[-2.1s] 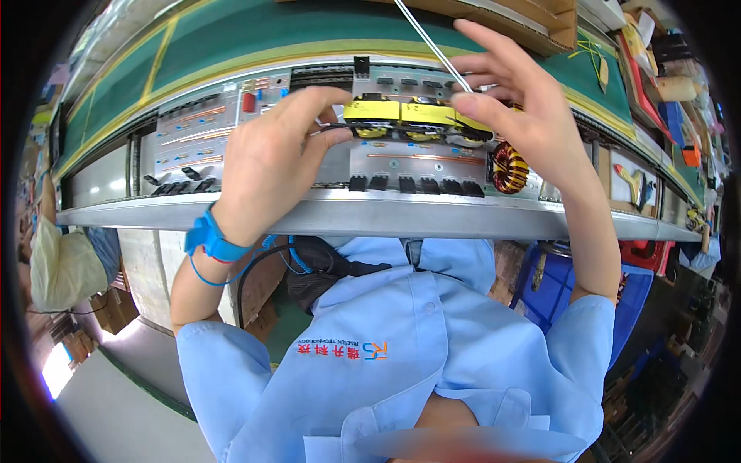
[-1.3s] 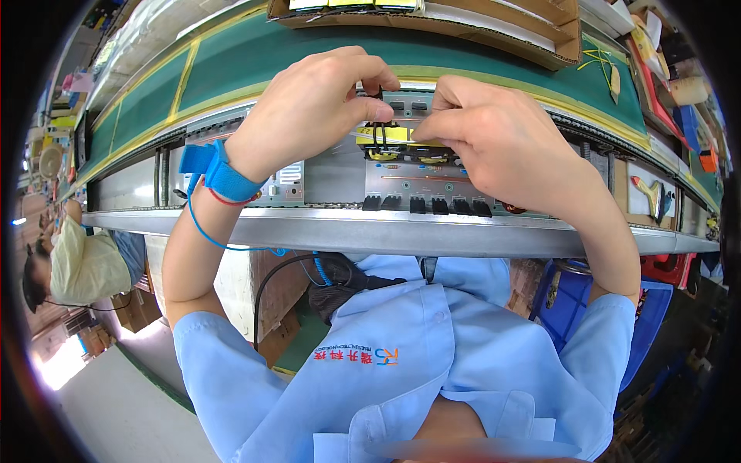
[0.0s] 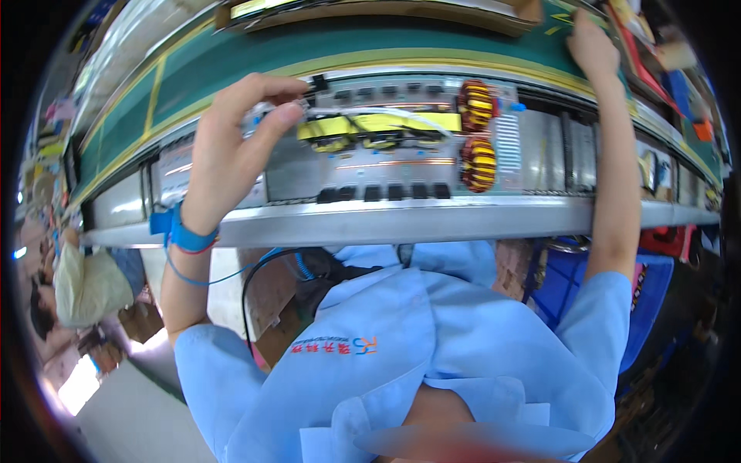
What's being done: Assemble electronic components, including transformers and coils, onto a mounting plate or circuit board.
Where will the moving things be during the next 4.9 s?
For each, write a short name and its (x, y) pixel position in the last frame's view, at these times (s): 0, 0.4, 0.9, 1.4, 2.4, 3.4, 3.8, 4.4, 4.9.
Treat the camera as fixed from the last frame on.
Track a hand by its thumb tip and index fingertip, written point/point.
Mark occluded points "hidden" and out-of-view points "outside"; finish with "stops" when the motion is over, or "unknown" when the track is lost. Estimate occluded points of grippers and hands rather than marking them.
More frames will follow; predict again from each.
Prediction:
circuit board with toroidal coils: (415, 144) (415, 144) (415, 144) (415, 144) (415, 144) (415, 144) (500, 134) (620, 153) (662, 166)
circuit board with copper strips: (185, 164) (185, 164) (185, 164) (185, 164) (185, 164) (185, 164) (185, 164) (185, 164) (225, 162)
yellow-green ground wire: hidden hidden hidden (606, 31) (521, 91) (503, 79) hidden hidden hidden
pair of white lead wires: (388, 112) (373, 112) (384, 118) (388, 119) (399, 124) (399, 124) hidden hidden hidden
left hand: (301, 114)/(302, 86) (284, 117)/(305, 91) (309, 151)/(300, 139) (330, 153)/(320, 133) (294, 149)/(309, 131) (306, 149)/(312, 122) (427, 134)/(448, 107) (269, 75)/(265, 27) (153, 171)/(160, 189)
right hand: (578, 35)/(579, 18) (576, 36)/(580, 25) (589, 33)/(583, 24) (603, 40)/(598, 30) (525, 93)/(526, 83) (524, 185)/(523, 160) (445, 238)/(423, 199) (598, 217)/(590, 181) (646, 206)/(645, 177)

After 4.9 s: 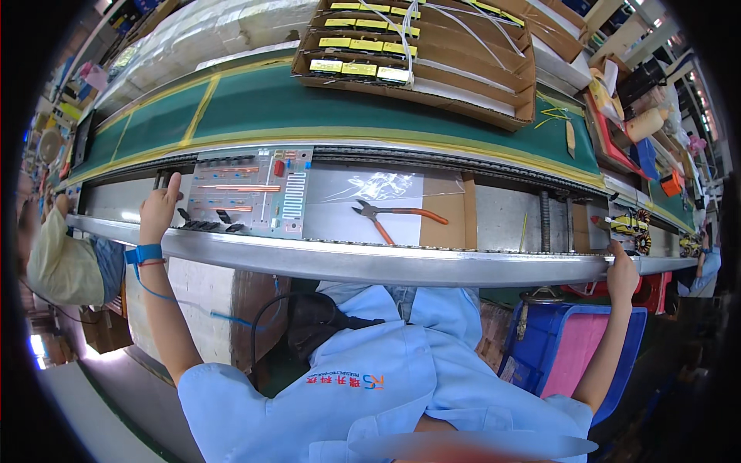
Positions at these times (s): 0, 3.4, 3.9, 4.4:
circuit board with copper strips: (245, 193) (428, 214) stops
yellow transformer with black leads: hidden (396, 181) (406, 187) (411, 194)
left hand: (178, 175)/(175, 197) (374, 197)/(398, 167) (381, 198)/(412, 175) (383, 204)/(414, 177)

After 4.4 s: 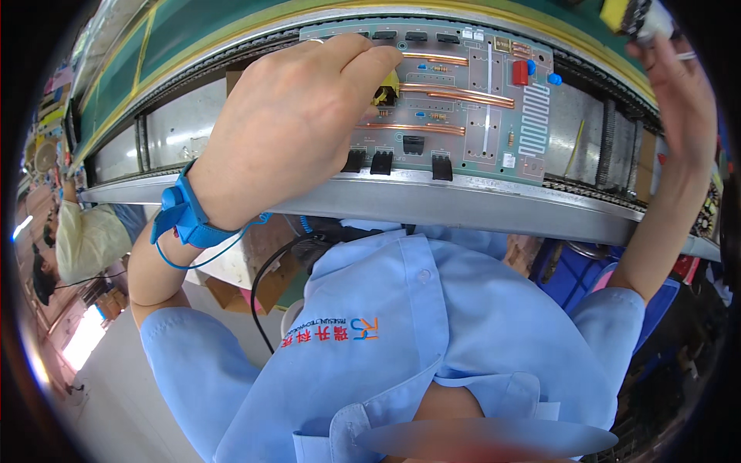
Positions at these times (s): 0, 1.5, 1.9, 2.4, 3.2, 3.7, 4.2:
yellow transformer with black leads: (384, 88) (382, 80) (374, 83) (395, 75) (372, 80) stops
yellow transformer with white leads: (631, 16) (473, 68) (452, 81) (445, 73) (425, 88) (443, 82) (443, 82)
right hand: (643, 40)/outside (484, 100)/(435, 44) (472, 108)/(418, 60) (460, 106)/(421, 58) (455, 66)/(458, 61) (630, 15)/outside (643, 40)/(645, 35)

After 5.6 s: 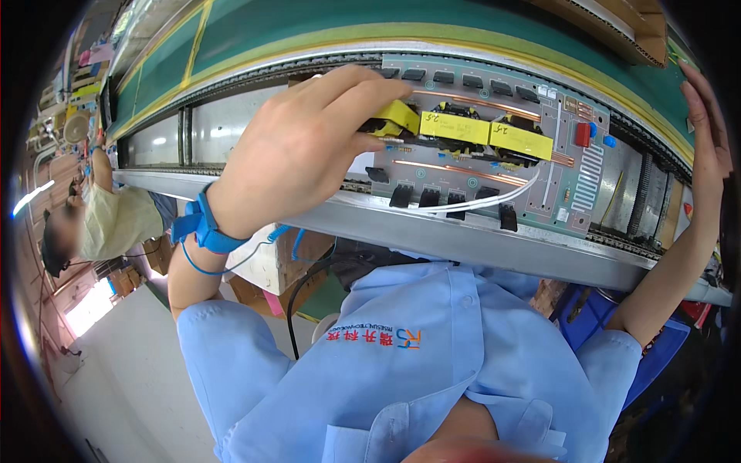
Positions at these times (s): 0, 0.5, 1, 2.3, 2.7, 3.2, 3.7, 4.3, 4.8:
yellow transformer with black leads: (391, 118) (402, 120) (412, 126) (392, 116) (430, 123) (438, 126) stops
left hand: (357, 138)/(397, 89) (367, 141)/(411, 99) (382, 150)/(421, 104) (353, 136)/(369, 89) (378, 133)/(415, 91) (371, 154)/(375, 141) (435, 99)/(434, 59) (456, 143)/(480, 100) (475, 135)/(471, 108)

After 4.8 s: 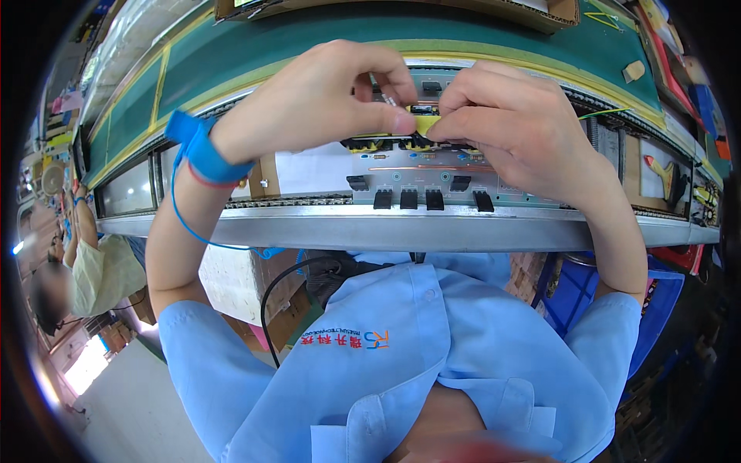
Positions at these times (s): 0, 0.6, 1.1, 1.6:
left hand: (399, 131)/(393, 109) (361, 151)/(371, 140) (376, 159)/(410, 109) (283, 120)/(292, 67)
right hand: (467, 133)/(447, 132) (472, 133)/(445, 128) (501, 99)/(476, 62) (617, 134)/(616, 113)

